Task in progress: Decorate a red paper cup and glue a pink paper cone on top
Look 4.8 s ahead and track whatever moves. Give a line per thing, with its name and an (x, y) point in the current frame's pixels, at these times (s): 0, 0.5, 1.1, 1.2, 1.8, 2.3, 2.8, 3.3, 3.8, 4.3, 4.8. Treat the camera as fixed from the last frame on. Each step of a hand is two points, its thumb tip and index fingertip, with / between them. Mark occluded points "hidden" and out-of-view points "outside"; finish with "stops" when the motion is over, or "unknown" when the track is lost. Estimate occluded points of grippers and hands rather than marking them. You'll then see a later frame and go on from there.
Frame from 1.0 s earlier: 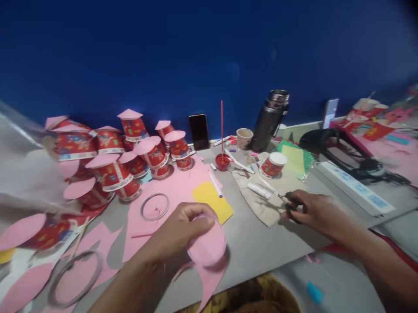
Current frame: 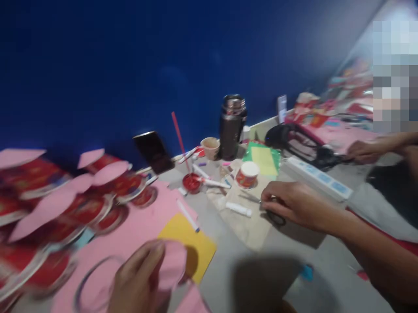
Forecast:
pink paper circle: (168, 263) (170, 252) (183, 260) (181, 252) (179, 255) (182, 259) (180, 256) (170, 252) (173, 248) (182, 248) (181, 250)
left hand: (179, 253)/(175, 253) (156, 250)/(161, 263) (181, 258)/(180, 261) (183, 255)/(185, 252) (179, 258)/(180, 258) (180, 263)/(182, 267) (182, 257)/(185, 257) (170, 251)/(170, 249) (166, 248)/(175, 259) (184, 253)/(185, 257) (184, 255)/(186, 259)
right hand: (261, 206)/(262, 207) (170, 260)/(186, 253) (178, 241)/(191, 241) (179, 238)/(193, 238) (175, 244)/(191, 243) (174, 256)/(186, 249) (182, 254)/(186, 251) (179, 247)/(179, 231) (182, 244)/(191, 249) (185, 243)/(187, 233) (185, 245)/(187, 233)

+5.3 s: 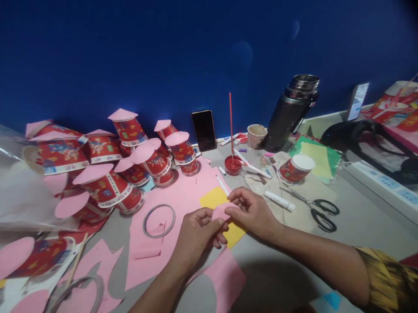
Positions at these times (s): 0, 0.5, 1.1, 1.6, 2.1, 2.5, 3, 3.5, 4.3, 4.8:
left hand: (228, 218)/(223, 223) (227, 219)/(224, 225) (229, 221)/(225, 227) (232, 220)/(228, 225) (227, 216)/(224, 224) (228, 220)/(227, 226) (232, 223)/(230, 229) (230, 220)/(228, 228) (227, 230)/(221, 234) (227, 229)/(221, 235)
right hand: (227, 210)/(228, 201) (227, 211)/(228, 202) (226, 214)/(229, 204) (224, 216)/(228, 205) (226, 217)/(228, 216) (226, 217)/(230, 220) (225, 215)/(232, 222) (224, 216)/(232, 223) (233, 227)/(226, 218) (233, 227)/(225, 218)

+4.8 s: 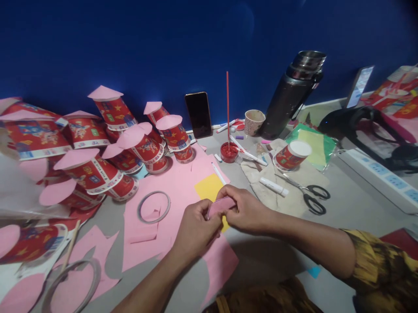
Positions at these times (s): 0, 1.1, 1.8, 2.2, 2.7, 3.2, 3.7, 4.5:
black-handled scissors: (305, 190) (305, 190) (305, 190) (305, 190) (305, 190) (305, 190) (305, 190) (295, 199)
pink paper circle: (221, 206) (217, 201) (217, 204) (218, 201) (220, 203) (220, 199) (212, 198) (207, 187)
left hand: (221, 214)/(215, 219) (213, 199)/(215, 205) (217, 201)/(216, 214) (224, 208)/(217, 212) (220, 211)/(215, 220) (217, 201)/(217, 214) (215, 200)/(207, 208) (206, 193)/(199, 197)
right hand: (227, 213)/(219, 204) (229, 194)/(223, 198) (223, 208)/(215, 187) (223, 208)/(216, 190) (226, 211)/(215, 194) (227, 205)/(216, 191) (267, 189)/(258, 185) (284, 209)/(276, 209)

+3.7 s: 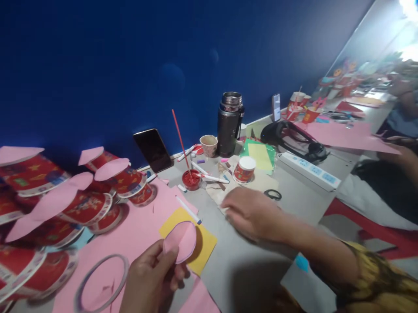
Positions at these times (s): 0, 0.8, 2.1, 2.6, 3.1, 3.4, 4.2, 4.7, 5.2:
black-handled scissors: (266, 194) (255, 214) (194, 242) (191, 253) stops
pink paper circle: (180, 242) (172, 231) (132, 240) (143, 239) (145, 239) (145, 240) (142, 243) (141, 245) (140, 246)
left hand: (182, 244)/(177, 255) (171, 239)/(165, 246) (128, 239)/(125, 253) (132, 242)/(129, 254) (134, 243)/(132, 256) (133, 244)/(133, 256) (133, 244)/(133, 256) (137, 245)/(141, 250) (139, 244)/(144, 251)
right hand: (230, 212)/(222, 210) (245, 230)/(243, 230) (180, 270)/(195, 259) (184, 287)/(200, 266) (186, 285)/(200, 269) (182, 289)/(199, 268) (185, 286)/(203, 269) (189, 279)/(206, 268) (187, 285)/(204, 269)

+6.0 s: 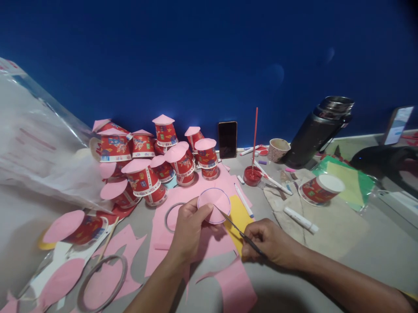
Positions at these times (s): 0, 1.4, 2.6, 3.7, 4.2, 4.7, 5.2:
black-handled scissors: (242, 234) (240, 234) (341, 229) (348, 235) stops
pink paper circle: (214, 206) (216, 208) (225, 209) (236, 219) (241, 218) (235, 211) (230, 226)
left hand: (216, 204)/(215, 211) (217, 206)/(211, 217) (232, 211)/(222, 213) (242, 225)/(234, 214) (242, 222)/(234, 218) (244, 222)/(238, 221) (235, 222)/(230, 222)
right hand: (238, 255)/(253, 253) (237, 256)/(259, 248) (350, 241)/(364, 251) (240, 220)/(249, 224) (245, 218)/(254, 223) (241, 223)/(246, 222) (251, 211)/(253, 216)

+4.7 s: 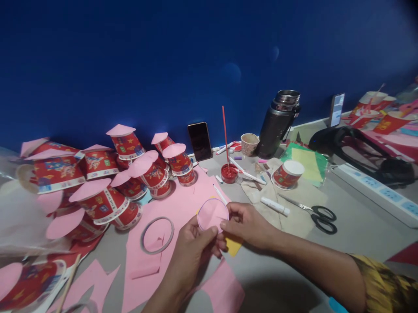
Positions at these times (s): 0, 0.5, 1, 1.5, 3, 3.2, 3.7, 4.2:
pink paper circle: (213, 217) (210, 232) (198, 222) (196, 222) (193, 217) (193, 218) (195, 219) (196, 220)
left hand: (222, 225)/(218, 225) (215, 227)/(211, 228) (201, 217)/(201, 214) (200, 216)/(197, 216) (195, 211)/(192, 213) (197, 211)/(194, 212) (198, 213)/(188, 217) (200, 213)/(192, 215)
right hand: (218, 228)/(225, 225) (230, 212)/(232, 216) (250, 184)/(252, 190) (223, 209)/(228, 199) (230, 213)/(213, 205) (232, 212)/(216, 207) (225, 211)/(215, 208) (268, 188)/(271, 191)

